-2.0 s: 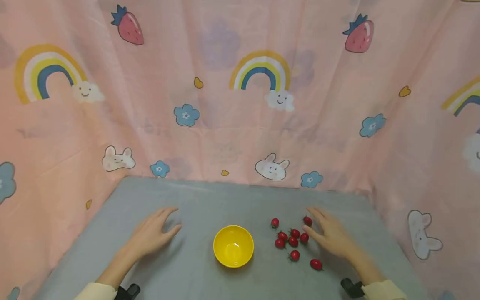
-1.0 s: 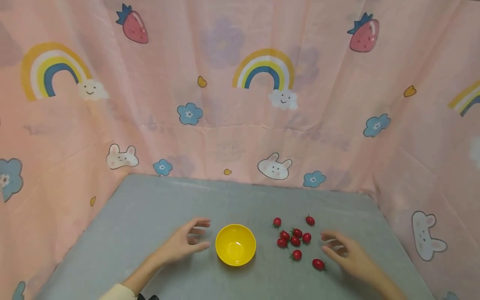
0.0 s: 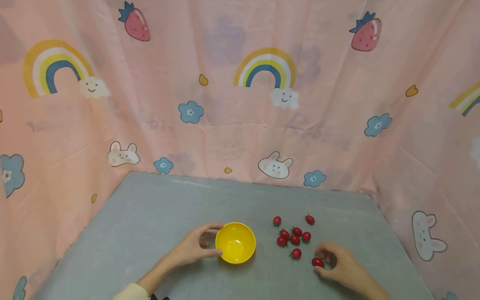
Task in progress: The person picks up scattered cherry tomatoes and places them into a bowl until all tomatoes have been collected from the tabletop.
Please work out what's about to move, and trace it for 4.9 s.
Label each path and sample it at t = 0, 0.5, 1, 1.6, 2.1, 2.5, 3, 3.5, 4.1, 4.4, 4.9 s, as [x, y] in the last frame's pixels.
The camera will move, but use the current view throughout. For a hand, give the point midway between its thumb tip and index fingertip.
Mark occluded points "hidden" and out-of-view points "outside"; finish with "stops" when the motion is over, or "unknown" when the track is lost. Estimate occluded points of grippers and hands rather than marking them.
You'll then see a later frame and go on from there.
red cherry tomato: [318, 262] [318, 253] [309, 237] [289, 226] [272, 224] [255, 227] [231, 242] stops
right hand: [319, 259] [319, 252] [312, 234] [293, 225] [277, 225] [260, 227] [256, 229] [279, 227] [300, 243] [302, 249] [300, 253]

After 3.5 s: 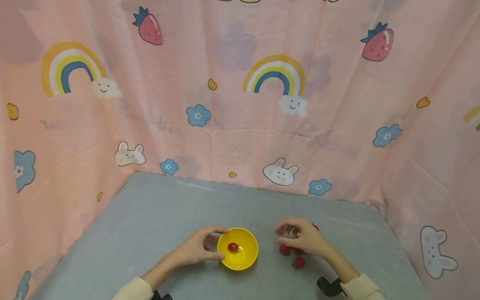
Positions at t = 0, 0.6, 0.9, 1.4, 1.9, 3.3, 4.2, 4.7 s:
red cherry tomato: [299, 262] [299, 262] [299, 262] [300, 265] [301, 265] [277, 235] [250, 242] [233, 257]
right hand: [283, 235] [303, 252] [305, 258] [303, 262] [305, 263] [282, 235] [261, 234] [277, 232]

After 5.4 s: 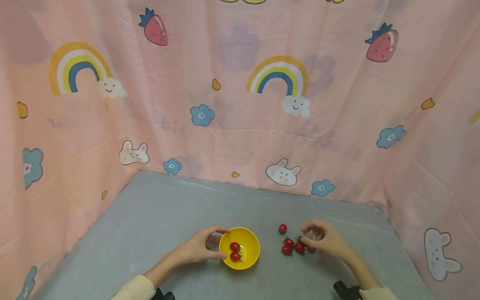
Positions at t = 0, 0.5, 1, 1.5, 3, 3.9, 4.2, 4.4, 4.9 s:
red cherry tomato: [312, 248] [312, 248] [312, 246] [312, 246] [298, 228] [266, 230] [259, 233] [255, 238] [246, 252]
right hand: [307, 234] [316, 241] [316, 247] [315, 246] [302, 228] [271, 230] [264, 233] [262, 236] [281, 235]

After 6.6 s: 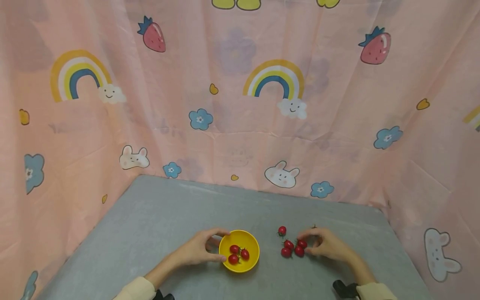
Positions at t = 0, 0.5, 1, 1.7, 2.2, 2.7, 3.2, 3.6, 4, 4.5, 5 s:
red cherry tomato: [302, 243] [303, 242] [302, 236] [283, 232] [269, 232] [256, 235] [242, 248] stops
right hand: [307, 244] [307, 242] [307, 236] [289, 234] [275, 232] [262, 234] [259, 236] [271, 235] [286, 236] [302, 243] [302, 248]

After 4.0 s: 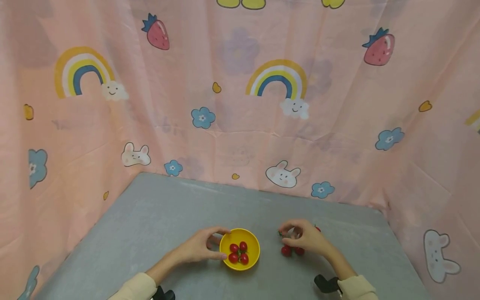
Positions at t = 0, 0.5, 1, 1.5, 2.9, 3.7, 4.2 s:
red cherry tomato: [299, 250] [299, 250] [299, 250] [300, 248] [292, 234] [270, 228] [260, 231]
right hand: [287, 235] [302, 243] [302, 248] [302, 247] [295, 233] [276, 229] [265, 230]

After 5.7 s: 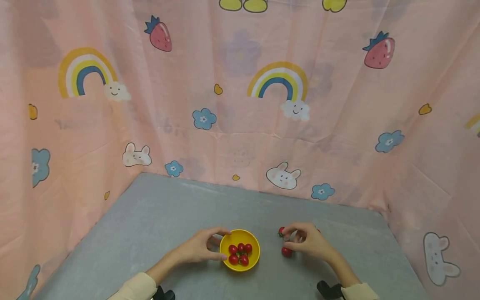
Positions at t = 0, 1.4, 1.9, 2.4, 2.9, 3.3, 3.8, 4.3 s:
red cherry tomato: [292, 246] [292, 246] [292, 246] [294, 246] [296, 242] [295, 237] [288, 233] [278, 230]
right hand: [289, 238] [296, 246] [299, 245] [298, 244] [299, 242] [298, 236] [293, 233] [283, 230]

